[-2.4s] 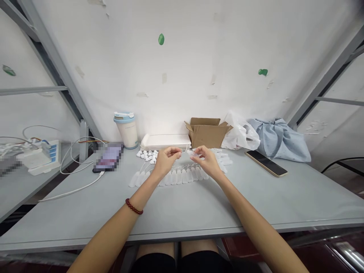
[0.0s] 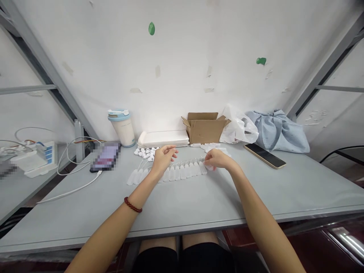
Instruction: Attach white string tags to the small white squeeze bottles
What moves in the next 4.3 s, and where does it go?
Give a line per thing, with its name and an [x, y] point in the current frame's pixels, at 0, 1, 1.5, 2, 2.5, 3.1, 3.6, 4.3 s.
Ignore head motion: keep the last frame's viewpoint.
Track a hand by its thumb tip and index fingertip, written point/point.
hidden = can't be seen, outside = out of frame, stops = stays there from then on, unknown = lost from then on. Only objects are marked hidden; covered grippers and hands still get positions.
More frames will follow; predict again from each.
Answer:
small white squeeze bottle: hidden [212, 154] [207, 146] [185, 155] [186, 153] [183, 154] [182, 153] [178, 161]
white string tag: hidden [170, 151] [171, 143] [180, 146] [183, 148] [179, 149] [178, 145] [177, 152]
left hand: [176, 150]/[176, 147] [166, 154]/[172, 155] [169, 147]/[172, 142] [180, 147]/[180, 145] [182, 150]/[180, 149] [183, 151]/[179, 147] [184, 152]/[181, 145] [178, 172]/[182, 158]
right hand: [207, 164]/[207, 166] [213, 160]/[214, 158] [203, 146]/[204, 144] [182, 157]/[183, 154] [183, 154]/[184, 152] [181, 156]/[184, 153] [181, 156]/[183, 151] [176, 161]/[180, 159]

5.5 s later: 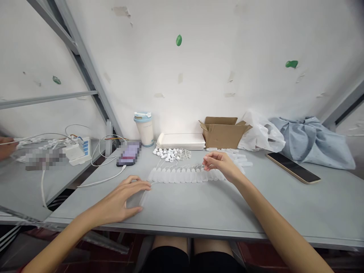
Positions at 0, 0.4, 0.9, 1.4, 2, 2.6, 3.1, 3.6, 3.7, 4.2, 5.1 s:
small white squeeze bottle: hidden hidden [226, 155] [225, 156] [212, 152] [191, 163] stops
white string tag: hidden hidden hidden [191, 152] [171, 146] [178, 157] [181, 161] [180, 161] [180, 162] [182, 163] [186, 156]
left hand: [140, 207]/[150, 192] [152, 185]/[157, 175] [187, 155]/[191, 154] [190, 152]/[190, 156] [174, 145]/[173, 146] [186, 154]/[185, 155] [188, 160]/[188, 164] [186, 160]/[187, 161] [186, 160]/[185, 160] [187, 164]/[187, 165] [191, 166]/[187, 172]
right hand: [205, 157]/[206, 162] [216, 151]/[217, 154] [229, 156]/[225, 152] [231, 161]/[226, 159] [212, 153]/[210, 149] [194, 167]/[192, 164] [191, 169]/[189, 165] [192, 168]/[191, 166] [191, 168]/[191, 166] [191, 169]/[190, 167] [190, 167]/[189, 164]

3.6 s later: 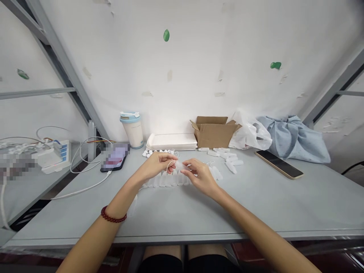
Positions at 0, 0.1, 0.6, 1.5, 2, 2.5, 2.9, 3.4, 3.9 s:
small white squeeze bottle: [180, 166] [179, 167] [180, 168] [181, 167] [182, 171] [171, 185] [141, 206] [137, 211] [136, 208]
white string tag: [170, 164] [170, 164] [172, 165] [176, 158] [180, 160] [172, 171] [148, 190] stops
left hand: [177, 162]/[178, 163] [177, 162]/[176, 162] [178, 167]/[178, 167] [181, 169]/[178, 175] [182, 179]/[185, 165] [169, 193]/[175, 175] [134, 214]/[148, 195] [125, 220]/[144, 202] [128, 216]/[143, 198]
right hand: [183, 170]/[181, 168] [182, 170]/[182, 168] [182, 171]/[181, 169] [181, 169]/[180, 165] [182, 165]/[180, 166] [177, 176]/[175, 176] [182, 169]/[182, 174] stops

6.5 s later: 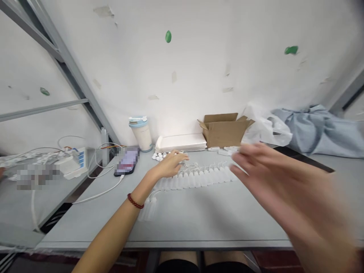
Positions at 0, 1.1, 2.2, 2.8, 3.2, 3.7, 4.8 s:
small white squeeze bottle: hidden hidden [231, 156] [209, 158] [200, 163] stops
white string tag: hidden hidden [182, 156] [190, 159] [193, 163] [194, 163] [195, 153]
right hand: [262, 225]/[252, 221] [222, 149]/[216, 146] [229, 157]/[230, 161] [209, 159]/[210, 157] [204, 165]/[204, 162] [202, 165]/[201, 162] [200, 163]/[197, 162]

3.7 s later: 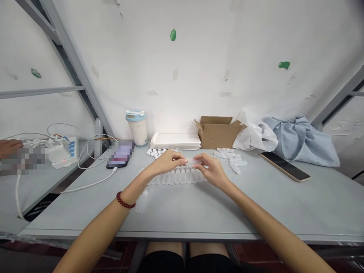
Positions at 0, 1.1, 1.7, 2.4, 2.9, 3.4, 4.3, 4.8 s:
small white squeeze bottle: [138, 202] hidden hidden hidden hidden [134, 203] [145, 217] [147, 202]
small white squeeze bottle: [143, 202] hidden hidden hidden hidden [141, 202] [153, 219] [155, 201]
small white squeeze bottle: [192, 162] [189, 163] [186, 172] [178, 188] [162, 202] [160, 204] [164, 216] [163, 201]
white string tag: [187, 162] [187, 152] hidden hidden [167, 187] [165, 189] hidden hidden
left hand: [188, 160]/[185, 167] [186, 171]/[189, 154] [185, 177]/[191, 167] [176, 194]/[182, 180] [159, 211]/[164, 193] [139, 211]/[143, 191] [146, 229]/[160, 207] [155, 207]/[157, 193]
right hand: [194, 164]/[193, 161] [192, 161]/[189, 161] [185, 172]/[192, 167] [178, 184]/[184, 183] [183, 178]/[183, 181] [168, 214]/[158, 202] [167, 228]/[160, 212] [168, 212]/[162, 199]

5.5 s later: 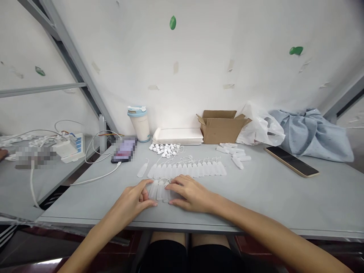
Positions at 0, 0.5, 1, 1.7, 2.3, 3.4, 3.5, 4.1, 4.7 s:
small white squeeze bottle: hidden hidden [225, 149] [223, 149] [223, 150] [202, 152] [201, 152] [197, 154] [195, 157]
white string tag: hidden hidden hidden [184, 150] [178, 146] [187, 152] [188, 153] [192, 147] [194, 146]
left hand: [156, 198]/[155, 183] [179, 153]/[179, 156] [185, 156]/[189, 157] [182, 149]/[185, 151] [178, 145]/[178, 145] [192, 150]/[191, 150] [194, 151]/[192, 151] [196, 152]/[197, 156] [196, 150]/[197, 157]
right hand: [170, 204]/[165, 190] [220, 145]/[216, 145] [232, 149]/[228, 145] [227, 151]/[223, 147] [222, 151]/[218, 147] [200, 152]/[203, 152] [200, 152]/[203, 152] [195, 155]/[193, 150] [194, 158]/[193, 147]

